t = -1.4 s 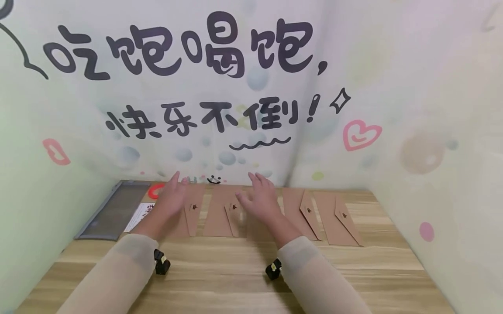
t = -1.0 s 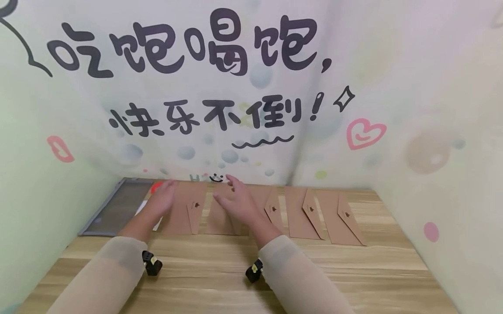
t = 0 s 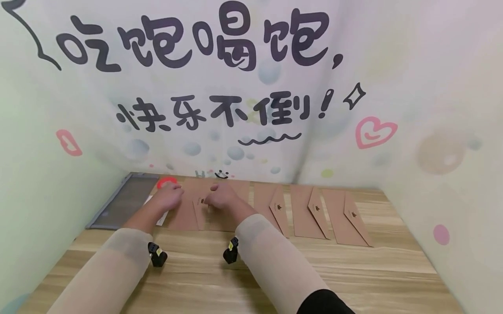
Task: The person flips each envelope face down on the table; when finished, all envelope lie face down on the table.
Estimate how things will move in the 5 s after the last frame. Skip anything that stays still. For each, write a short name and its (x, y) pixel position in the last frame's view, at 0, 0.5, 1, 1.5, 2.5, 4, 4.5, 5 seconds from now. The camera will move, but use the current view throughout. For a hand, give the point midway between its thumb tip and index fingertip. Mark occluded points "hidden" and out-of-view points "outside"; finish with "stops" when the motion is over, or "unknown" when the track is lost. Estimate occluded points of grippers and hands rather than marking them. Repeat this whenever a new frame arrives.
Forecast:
brown paper envelope: (187, 205) (191, 203) (195, 200) (196, 197) (197, 198) (197, 202) stops
left hand: (181, 187) (186, 190) (199, 187) (204, 185) (188, 181) (215, 193) (223, 195) (224, 195)
right hand: (207, 195) (209, 192) (206, 189) (202, 187) (209, 190) (242, 191) (253, 195) (251, 197)

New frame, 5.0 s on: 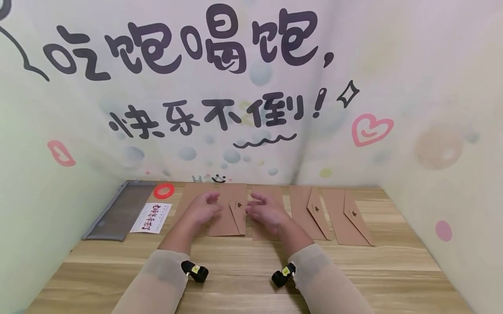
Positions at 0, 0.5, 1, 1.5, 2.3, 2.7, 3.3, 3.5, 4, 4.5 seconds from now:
left hand: (220, 199) (230, 196) (239, 191) (241, 190) (226, 187) (217, 192) (217, 202) (219, 202) (233, 197) (260, 199)
right hand: (249, 200) (244, 198) (240, 197) (237, 196) (232, 206) (244, 204) (243, 205) (240, 208) (255, 199) (283, 199)

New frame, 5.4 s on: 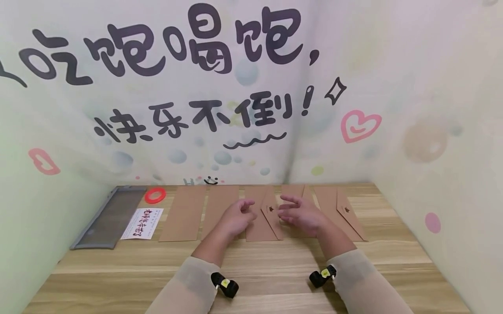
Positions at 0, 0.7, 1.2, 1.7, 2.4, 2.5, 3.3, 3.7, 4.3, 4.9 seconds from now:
left hand: (254, 208) (263, 206) (267, 200) (259, 196) (247, 203) (246, 204) (251, 205) (254, 202) (290, 205) (297, 208)
right hand: (280, 204) (275, 202) (266, 202) (261, 209) (267, 215) (267, 215) unknown

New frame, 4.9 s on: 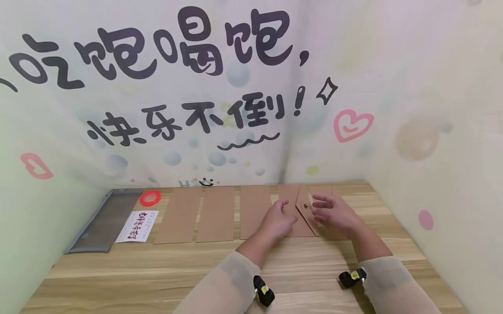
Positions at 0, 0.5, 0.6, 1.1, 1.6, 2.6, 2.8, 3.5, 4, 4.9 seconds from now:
left hand: (291, 207) (297, 209) (298, 208) (301, 194) (298, 193) (285, 195) (282, 199) (282, 208) (299, 204) (330, 211)
right hand: (311, 202) (313, 200) (311, 201) (302, 200) (296, 201) (295, 211) (298, 213) (302, 209) (313, 205) (346, 201)

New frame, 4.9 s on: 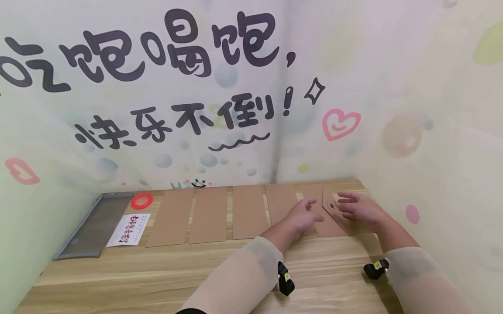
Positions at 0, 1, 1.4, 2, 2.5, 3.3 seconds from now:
brown paper envelope: (326, 210) (327, 203) (327, 201) (320, 201) (323, 201) (321, 207)
left hand: (320, 208) (324, 206) (328, 203) (331, 199) (325, 199) (312, 205)
right hand: (337, 198) (338, 194) (334, 193) (325, 193) (324, 203) (333, 203)

